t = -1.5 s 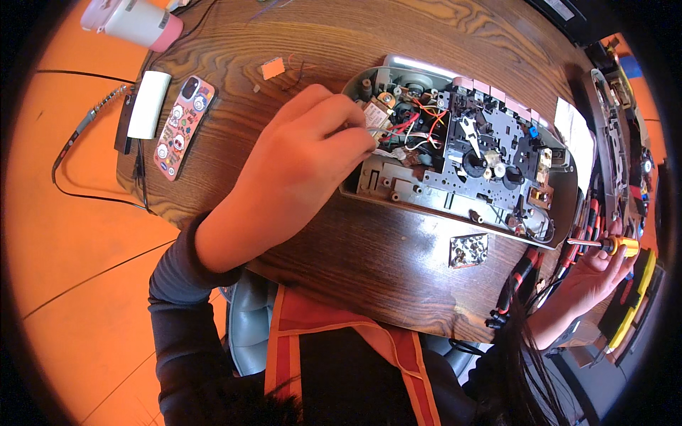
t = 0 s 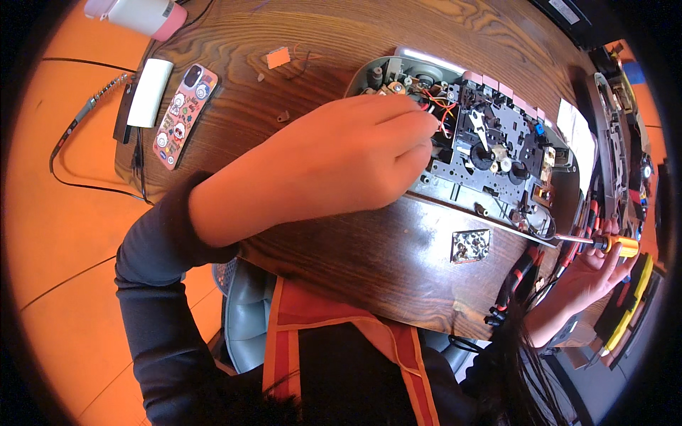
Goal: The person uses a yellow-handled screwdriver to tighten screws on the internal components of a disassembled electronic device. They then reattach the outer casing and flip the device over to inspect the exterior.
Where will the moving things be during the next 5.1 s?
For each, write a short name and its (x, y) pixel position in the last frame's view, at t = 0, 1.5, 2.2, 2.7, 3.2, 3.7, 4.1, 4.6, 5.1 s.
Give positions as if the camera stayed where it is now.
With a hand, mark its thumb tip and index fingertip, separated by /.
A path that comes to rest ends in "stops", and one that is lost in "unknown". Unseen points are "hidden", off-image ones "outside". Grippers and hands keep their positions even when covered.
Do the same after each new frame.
yellow-handled screwdriver: (605, 244) (609, 246) (608, 249) (607, 247) (605, 240) (591, 279) (588, 287) stops
left hand: (394, 171)/(429, 137) (385, 137)/(411, 119) (380, 154)/(408, 141) (382, 157)/(420, 138) (434, 260)/(460, 243) (435, 255)/(443, 249) (435, 258)/(447, 251) (436, 253)/(456, 249) (437, 247)/(458, 238)
right hand: (615, 254)/(627, 238) (616, 255)/(630, 243) (617, 257)/(633, 247) (620, 251)/(638, 246) (620, 252)/(636, 239) (618, 294)/(624, 259) (618, 298)/(625, 261) (622, 297)/(624, 249) (619, 290)/(623, 247)

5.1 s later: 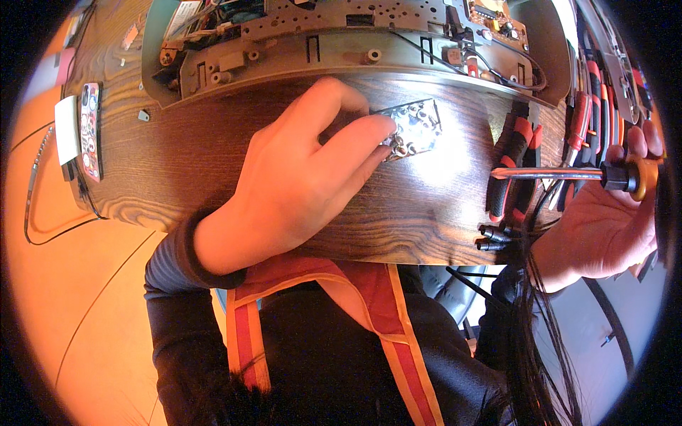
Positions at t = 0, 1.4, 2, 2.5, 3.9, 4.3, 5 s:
yellow-handled screwdriver: (616, 176) (579, 147) (574, 147) (572, 145) (596, 152) (613, 266) (527, 343)
small silver screw: hidden hidden hidden hidden (388, 151) (406, 180) (352, 167)
left hand: (368, 150)/(389, 128) (354, 136)/(363, 121) (365, 130)/(368, 121) (367, 136)/(372, 124) (408, 152)/(401, 140) (380, 179)/(413, 173) (311, 171)/(340, 160)

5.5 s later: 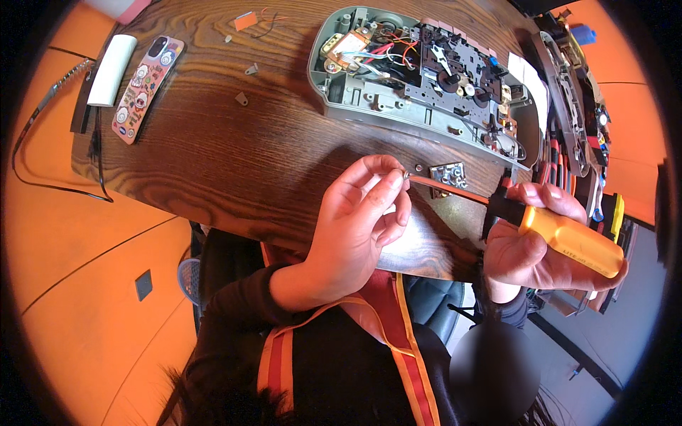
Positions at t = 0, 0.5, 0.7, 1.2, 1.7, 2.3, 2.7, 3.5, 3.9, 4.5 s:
yellow-handled screwdriver: (527, 218) (558, 176) (571, 183) (556, 180) (555, 184) (559, 192) (547, 205) (453, 45) (450, 72) (450, 75)
small silver screw: (406, 176) (386, 152) (378, 144) hidden hidden (414, 182) (419, 187) hidden hidden hidden
left hand: (391, 172)/(400, 166) (381, 165)/(395, 161) (358, 175)/(362, 155) (370, 188)/(388, 161) (376, 171)/(395, 153) (407, 186)/(407, 167) (410, 194)/(405, 180) (412, 79)/(417, 55) (406, 82)/(409, 70) (398, 80)/(405, 64)
right hand: (535, 248)/(623, 263) (582, 196)/(639, 207) (592, 198)/(640, 210) (580, 195)/(632, 202) (579, 195)/(629, 198) (592, 209)/(638, 195) (573, 226)/(630, 203) unknown

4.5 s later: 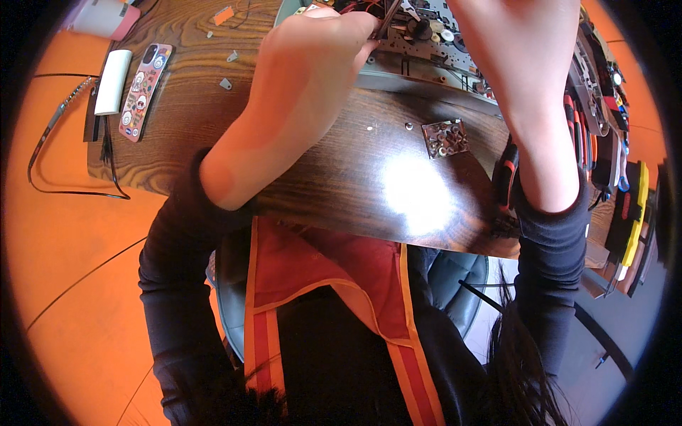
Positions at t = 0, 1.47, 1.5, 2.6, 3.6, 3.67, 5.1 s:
yellow-handled screwdriver: (391, 11) outside outside outside outside outside outside
left hand: (367, 39)/(371, 23) (370, 48)/(371, 28) (371, 48)/(371, 29) (376, 53)/(377, 18) (397, 31)/(402, 4) (396, 30)/(401, 7) (385, 23)/(401, 9)

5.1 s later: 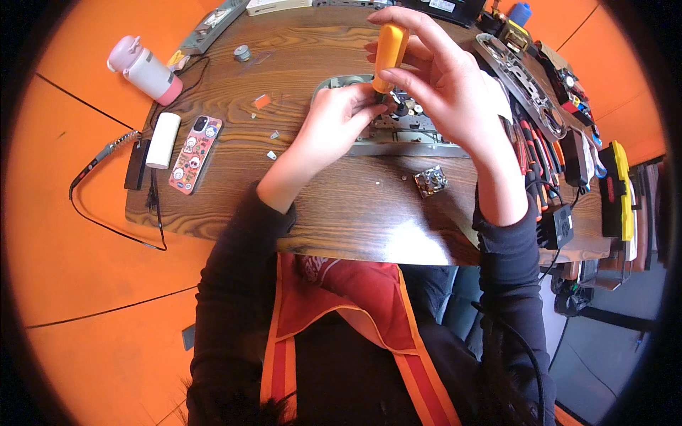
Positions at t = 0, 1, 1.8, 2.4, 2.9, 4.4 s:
yellow-handled screwdriver: (387, 66) (395, 60) (505, 152) stops
gray cassette player body: (405, 117) (394, 122) (403, 123) (402, 112) (395, 56) (379, 93)
left hand: (377, 108)/(385, 95) (346, 150)/(336, 76) (305, 115)/(303, 109) (297, 105)/(298, 114) (285, 37)/(292, 57) (285, 89)/(298, 69)
right hand: (383, 69)/(378, 6) (385, 76)/(396, 16) (502, 157)/(517, 147) (493, 129)/(493, 135) (499, 58)/(498, 76) (437, 48)/(427, 37)

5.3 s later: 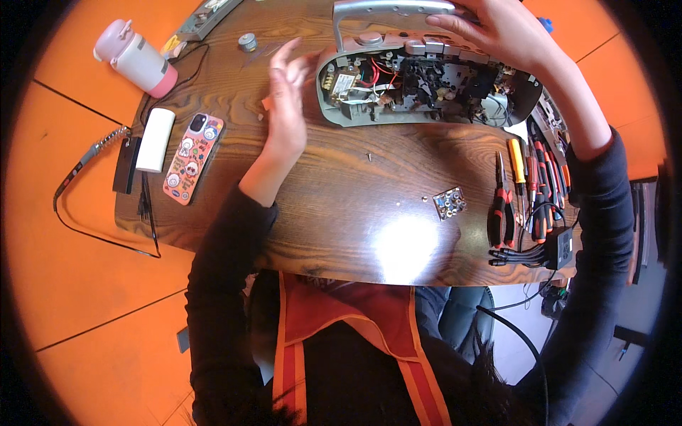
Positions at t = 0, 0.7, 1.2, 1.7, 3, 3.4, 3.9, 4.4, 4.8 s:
gray cassette player body: (428, 80) (441, 59) (461, 55) (494, 78) (447, 85) (453, 88) (456, 89) (452, 83) (447, 85)
left hand: (264, 68)/(297, 42) (340, 149)/(354, 133) (347, 172)/(358, 160) (355, 148)/(358, 144) (377, 158)/(373, 149) (431, 201)/(439, 191) (461, 205)/(468, 188) (460, 124)/(471, 110) (472, 127)/(481, 110)
right hand: (439, 20)/(466, 19) outside/(489, 12) (509, 9)/(525, 27) (528, 11)/outside (493, 63)/(493, 30) (487, 67)/(491, 38) (487, 63)/(485, 35) (492, 67)/(488, 36) (493, 66)/(489, 35)

